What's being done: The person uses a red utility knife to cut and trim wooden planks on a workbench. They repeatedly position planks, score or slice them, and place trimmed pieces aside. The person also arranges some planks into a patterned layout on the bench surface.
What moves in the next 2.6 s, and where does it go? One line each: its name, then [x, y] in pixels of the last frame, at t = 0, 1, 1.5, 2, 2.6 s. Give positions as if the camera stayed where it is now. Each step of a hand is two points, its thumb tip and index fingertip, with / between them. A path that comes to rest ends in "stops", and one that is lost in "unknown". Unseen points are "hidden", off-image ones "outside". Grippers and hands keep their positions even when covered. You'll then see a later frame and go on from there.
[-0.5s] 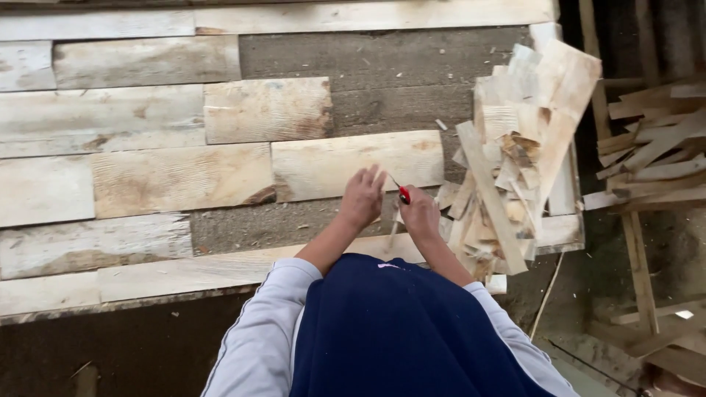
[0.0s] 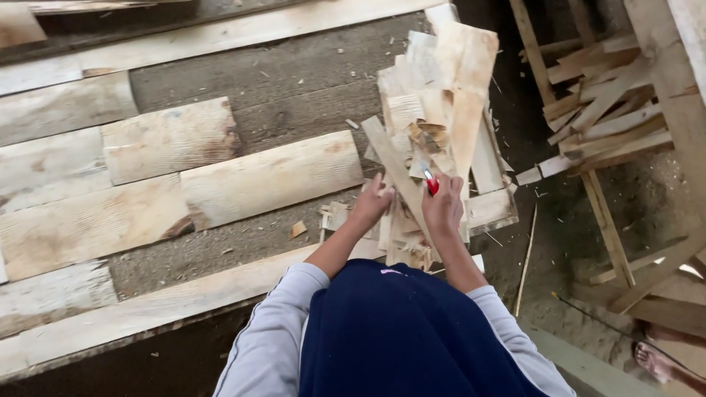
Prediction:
red utility knife: [431, 184] [462, 158] [457, 156] [514, 143] [466, 152]
long narrow wood strip: [399, 181] [396, 178] [394, 173] [423, 181] [423, 181]
wide pale wood veneer sheet: [438, 127] [445, 138] [438, 130] [499, 101] [423, 129]
left hand: [394, 193]/[381, 175] [391, 177]/[391, 169] [391, 172]/[390, 164] [410, 177]/[404, 165] [397, 164]/[399, 160]
right hand: [424, 186]/[435, 179] [445, 167]/[452, 167] [442, 158]/[442, 154] [508, 135]/[510, 138] [447, 152]/[455, 147]

